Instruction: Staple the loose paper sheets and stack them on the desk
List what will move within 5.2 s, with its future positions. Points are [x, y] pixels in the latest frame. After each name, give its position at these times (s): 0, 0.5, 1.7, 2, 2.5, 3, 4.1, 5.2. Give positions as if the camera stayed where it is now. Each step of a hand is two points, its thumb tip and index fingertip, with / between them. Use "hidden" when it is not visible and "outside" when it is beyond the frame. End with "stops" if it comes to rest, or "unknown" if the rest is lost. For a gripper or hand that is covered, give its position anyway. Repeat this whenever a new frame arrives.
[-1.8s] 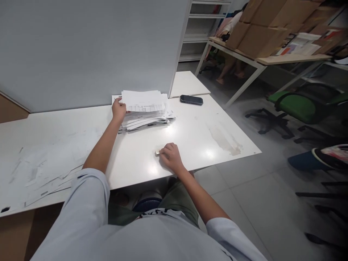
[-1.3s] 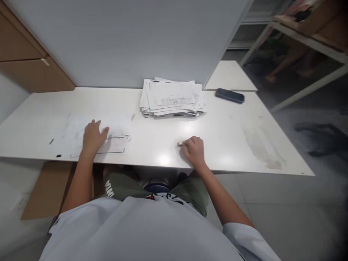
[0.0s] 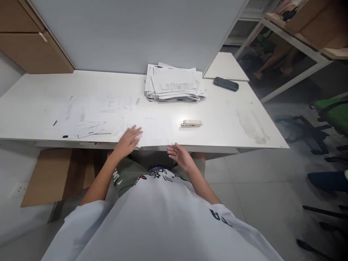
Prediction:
cream stapler: [191, 124] [191, 124] [191, 124] [191, 124] [191, 124] [191, 124] [187, 122] [188, 118]
plain white paper set: [153, 133] [166, 137] [168, 124] [167, 126] [166, 133] [172, 130] [176, 128] [215, 15]
left hand: [140, 139]/[143, 132] [145, 143]/[148, 133] [157, 138]/[160, 128] [156, 142]/[159, 133] [147, 147]/[151, 139] [150, 142]/[157, 132] [154, 142]/[163, 135] [177, 23]/[174, 13]
right hand: [175, 143]/[171, 146] [171, 142]/[172, 148] [170, 137]/[166, 137] [181, 147]/[180, 142] [184, 137]/[178, 141] [187, 138]/[190, 139] [194, 127]/[185, 125] [189, 122]/[186, 112]

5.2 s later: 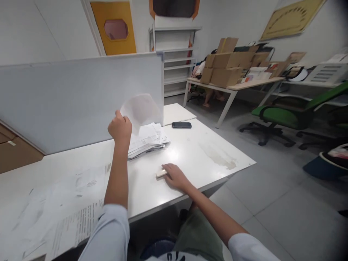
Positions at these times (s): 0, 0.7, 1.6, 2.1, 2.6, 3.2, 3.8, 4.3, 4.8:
thick paper stack: [148, 141] [148, 141] [148, 141] [142, 142] [140, 142] [142, 142] [141, 144] [140, 147] [140, 147]
plain white paper set: [140, 116] [140, 140] [142, 137] [142, 137] [141, 137] [142, 137] [141, 139] stops
paper set with dense text: [79, 225] [79, 225] [79, 225] [79, 225] [79, 225] [79, 225] [79, 225] [94, 233] [116, 227]
left hand: [122, 120]/[120, 115] [128, 131]/[130, 128] [139, 152]/[139, 144] [125, 144]/[116, 144] [129, 152]/[118, 146] [136, 158]/[128, 145] [125, 158]/[129, 148] [110, 241]/[96, 222] [100, 215]/[96, 201]
right hand: [166, 177]/[160, 167] [164, 179]/[160, 169] [177, 127]/[178, 126] [170, 133]/[170, 131] [161, 139]/[162, 133] [154, 148]/[153, 139] [162, 143]/[158, 140] [149, 210]/[141, 215] [136, 229]/[133, 229]

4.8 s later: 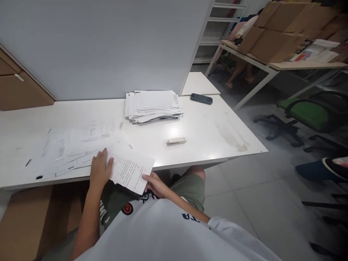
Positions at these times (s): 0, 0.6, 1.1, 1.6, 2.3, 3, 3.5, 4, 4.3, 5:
paper set with dense text: [130, 169] [142, 169] [146, 156] [153, 145] [154, 152] [157, 149] [149, 162] [152, 159] [151, 157] [151, 149]
left hand: [112, 159]/[107, 149] [128, 152]/[125, 142] [130, 142]/[127, 133] [132, 156]/[130, 145] [136, 154]/[135, 152] [133, 152]/[133, 151] [130, 162]/[134, 160] [131, 166]/[132, 163] [127, 166]/[124, 161] [136, 154]/[129, 146]
right hand: [144, 175]/[140, 174] [150, 172]/[149, 169] [159, 162]/[159, 163] [163, 158]/[164, 151] [167, 161]/[169, 154] [177, 153]/[177, 146] [175, 157]/[171, 156] [178, 157]/[175, 155] [176, 162]/[176, 155] [174, 153]/[169, 152]

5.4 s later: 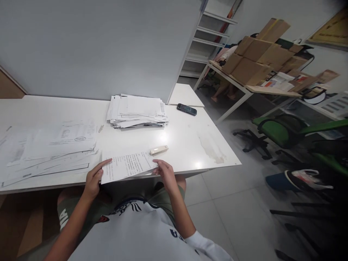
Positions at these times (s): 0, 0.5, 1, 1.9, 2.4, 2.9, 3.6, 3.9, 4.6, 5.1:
paper set with dense text: [128, 165] [140, 158] [140, 157] [114, 126] [136, 105] [133, 104] [139, 109] [143, 112] stops
paper set with oval stamp: [65, 138] [65, 138] [65, 138] [65, 138] [65, 138] [65, 138] [65, 138] [64, 148] [92, 169] [104, 188]
left hand: [103, 168]/[111, 161] [118, 171]/[123, 164] [124, 174]/[126, 161] [103, 135]/[110, 129] [115, 102]/[119, 100] [120, 100]/[122, 101] [127, 116]/[123, 106] [85, 122]/[78, 119] [63, 181]/[61, 171] [61, 192]/[70, 185]
right hand: [159, 161]/[153, 160] [163, 162]/[161, 156] [158, 159]/[154, 151] [156, 150]/[154, 145] [154, 148]/[153, 147] [155, 148]/[154, 150] [155, 152]/[156, 154] [156, 152]/[157, 154] [98, 183]/[99, 164] [131, 194]/[114, 183]

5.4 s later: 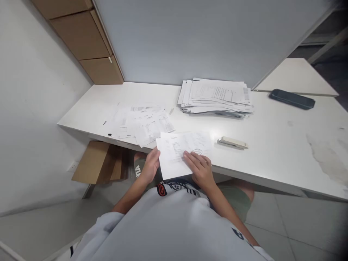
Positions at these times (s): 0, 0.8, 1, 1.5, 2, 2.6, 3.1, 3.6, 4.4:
cream stapler: [233, 144] [233, 144] [233, 144] [233, 144] [233, 144] [233, 144] [233, 144] [232, 137] [227, 136]
paper set with oval stamp: [185, 154] [202, 147] [199, 152] [199, 141] [211, 156] [199, 136] [209, 140] [208, 138] [205, 132]
left hand: [161, 150]/[167, 145] [176, 148]/[180, 144] [174, 150]/[177, 146] [175, 151]/[177, 149] [177, 149]/[181, 148] [174, 135]/[175, 127] [181, 137]/[182, 130] [185, 141]/[188, 136] [177, 134]/[183, 135]
right hand: [196, 167]/[183, 155] [214, 147]/[213, 135] [213, 149]/[209, 150] [214, 148]/[211, 145] [216, 154]/[212, 149] [221, 148]/[215, 144] [230, 149]/[231, 141] [224, 142]/[224, 134] [226, 140]/[221, 135]

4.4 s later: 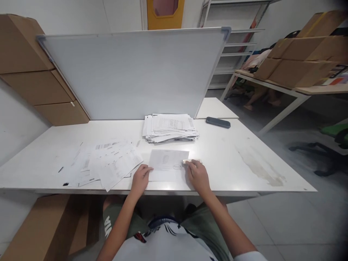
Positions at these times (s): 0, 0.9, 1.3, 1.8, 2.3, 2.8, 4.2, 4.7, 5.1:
cream stapler: [190, 162] [192, 169] [194, 164] stops
paper set with oval stamp: [168, 165] [173, 125] stops
set of printed forms: [120, 165] [123, 167] [139, 179] [151, 188] [156, 177] [168, 162] [167, 172] stops
left hand: [147, 170]/[153, 169] [134, 155]/[130, 151] [143, 196]/[140, 182] [122, 200]/[119, 196] [129, 185]/[129, 186] [121, 161]/[114, 153] [156, 177]/[148, 163] [154, 180]/[152, 168] [153, 179]/[154, 168]
right hand: [189, 167]/[185, 162] [192, 173]/[195, 163] [168, 203]/[167, 207] [165, 200]/[165, 194] [174, 187]/[174, 185] [181, 176]/[180, 174] [187, 174]/[184, 169] [188, 172]/[182, 167] [189, 171]/[184, 163]

